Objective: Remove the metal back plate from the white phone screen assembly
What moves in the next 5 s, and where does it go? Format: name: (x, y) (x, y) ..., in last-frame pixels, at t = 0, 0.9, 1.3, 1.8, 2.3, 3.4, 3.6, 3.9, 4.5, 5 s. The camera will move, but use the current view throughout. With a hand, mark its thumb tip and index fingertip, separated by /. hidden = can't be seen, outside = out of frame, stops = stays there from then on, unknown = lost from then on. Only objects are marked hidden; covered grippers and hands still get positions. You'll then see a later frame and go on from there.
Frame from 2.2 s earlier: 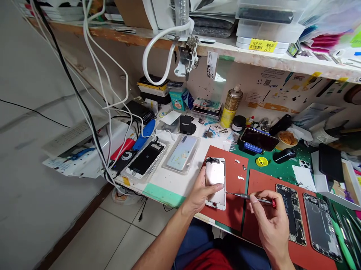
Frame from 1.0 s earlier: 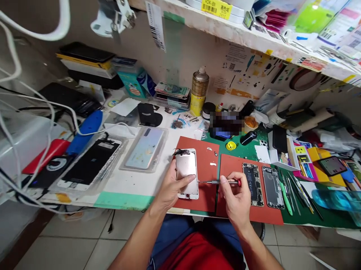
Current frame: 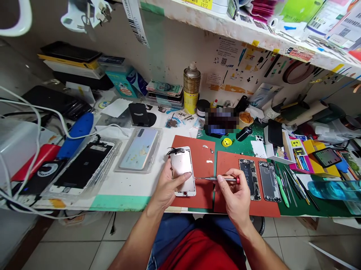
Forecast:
white phone screen assembly with metal back plate: (183, 172) (194, 156) (194, 156) (185, 164) (191, 176) stops
silver precision screwdriver with red cap: (219, 178) (220, 162) (226, 164) (230, 169) (229, 177) (224, 176) stops
left hand: (191, 172)/(182, 157) (202, 155)/(194, 147) (202, 154)/(194, 146) (193, 163)/(185, 152) (197, 169)/(192, 162) stops
right hand: (220, 176)/(226, 176) (218, 162)/(220, 162) (227, 164)/(229, 165) (231, 170)/(234, 170) (228, 176)/(233, 177) (222, 175)/(228, 178) (221, 174)/(227, 177) stops

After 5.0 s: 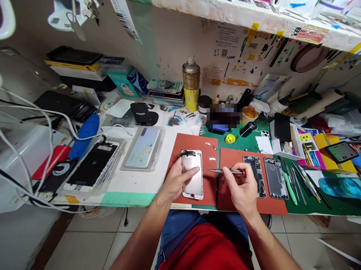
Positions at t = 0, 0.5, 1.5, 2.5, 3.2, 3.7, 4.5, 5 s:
white phone screen assembly with metal back plate: (192, 174) (192, 174) (192, 164) (194, 160) (190, 168) (182, 163) (189, 163) (187, 164)
silver precision screwdriver with red cap: (226, 171) (226, 171) (220, 162) (226, 166) (235, 171) (245, 174) (240, 177) (228, 180)
left hand: (200, 167)/(195, 160) (200, 167)/(195, 160) (196, 154)/(193, 149) (198, 151)/(194, 146) (195, 172)/(189, 157) (181, 166)/(169, 148) (189, 159)/(183, 149) (195, 169)/(182, 149)
right hand: (225, 171)/(232, 172) (224, 171)/(232, 172) (220, 164)/(221, 161) (227, 168)/(230, 166) (237, 172)/(243, 175) (249, 173)/(255, 168) (242, 174)/(249, 170) (227, 179)/(235, 175)

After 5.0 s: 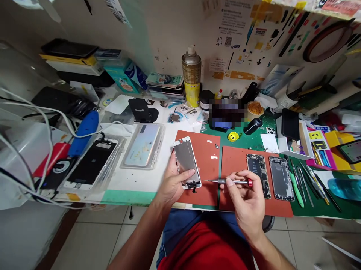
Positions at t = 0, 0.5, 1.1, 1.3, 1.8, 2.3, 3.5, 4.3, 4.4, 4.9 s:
white phone screen assembly with metal back plate: (187, 163) (187, 163) (188, 163) (187, 163) (188, 164) (188, 163) (188, 162) (195, 155) (193, 156) (189, 164)
silver precision screwdriver with red cap: (231, 181) (228, 182) (228, 180) (226, 180) (226, 179) (227, 178) (229, 170) (226, 161) (228, 162) (230, 169)
left hand: (195, 169)/(182, 147) (196, 169)/(184, 147) (197, 170)/(184, 146) (197, 170)/(184, 146) (197, 170)/(183, 146) (197, 169)/(183, 146) (195, 165)/(182, 146) (200, 155)/(189, 141) (199, 156)/(188, 142) (195, 161)/(185, 150)
right hand: (229, 181)/(238, 176) (227, 180)/(235, 176) (225, 177)/(234, 182) (224, 178)/(233, 182) (225, 177)/(232, 179) (226, 176)/(232, 177) (228, 171)/(234, 169) (227, 163)/(230, 161) (229, 164)/(233, 162) (232, 167)/(238, 168)

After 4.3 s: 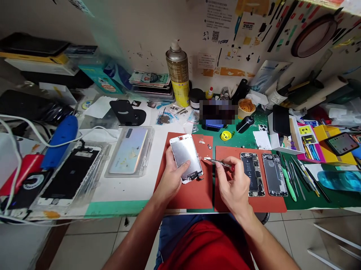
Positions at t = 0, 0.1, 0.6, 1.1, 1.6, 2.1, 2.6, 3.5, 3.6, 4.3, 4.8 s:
white phone screen assembly with metal back plate: (186, 158) (185, 159) (181, 168) (184, 174) stops
silver precision screwdriver with red cap: (219, 163) (221, 163) (223, 171) (223, 171) stops
left hand: (192, 158)/(179, 143) (191, 160)/(179, 144) (186, 165)/(176, 154) (191, 170)/(181, 157) (192, 172)/(182, 158) stops
right hand: (219, 165)/(222, 162) (222, 166)/(226, 163) (225, 170)/(231, 169) (222, 170)/(230, 170) (220, 170)/(227, 170) (219, 170)/(227, 170) (218, 171)/(227, 171) (219, 170)/(228, 171) (219, 170)/(228, 170) (219, 169)/(227, 169) (219, 167)/(228, 166)

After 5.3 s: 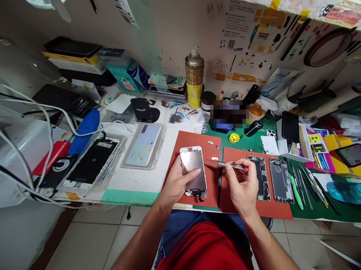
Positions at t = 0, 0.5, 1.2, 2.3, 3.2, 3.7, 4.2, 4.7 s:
white phone screen assembly with metal back plate: (193, 171) (192, 170) (196, 165) (197, 170) (195, 180) stops
silver precision screwdriver with red cap: (228, 165) (224, 164) (222, 161) (234, 169) (234, 171) (234, 172) (234, 170) (233, 168)
left hand: (200, 169)/(192, 153) (198, 168)/(191, 153) (199, 162)/(193, 149) (200, 159)/(198, 152) (200, 168)/(194, 168) (201, 169)/(195, 167) (201, 169)/(194, 169) (200, 167)/(193, 166)
right hand: (228, 166)/(235, 165) (223, 166)/(229, 164) (220, 164)/(224, 162) (233, 170)/(242, 168) (231, 172)/(240, 171) (230, 172)/(239, 175) (228, 171)/(237, 171) (228, 169)/(237, 169)

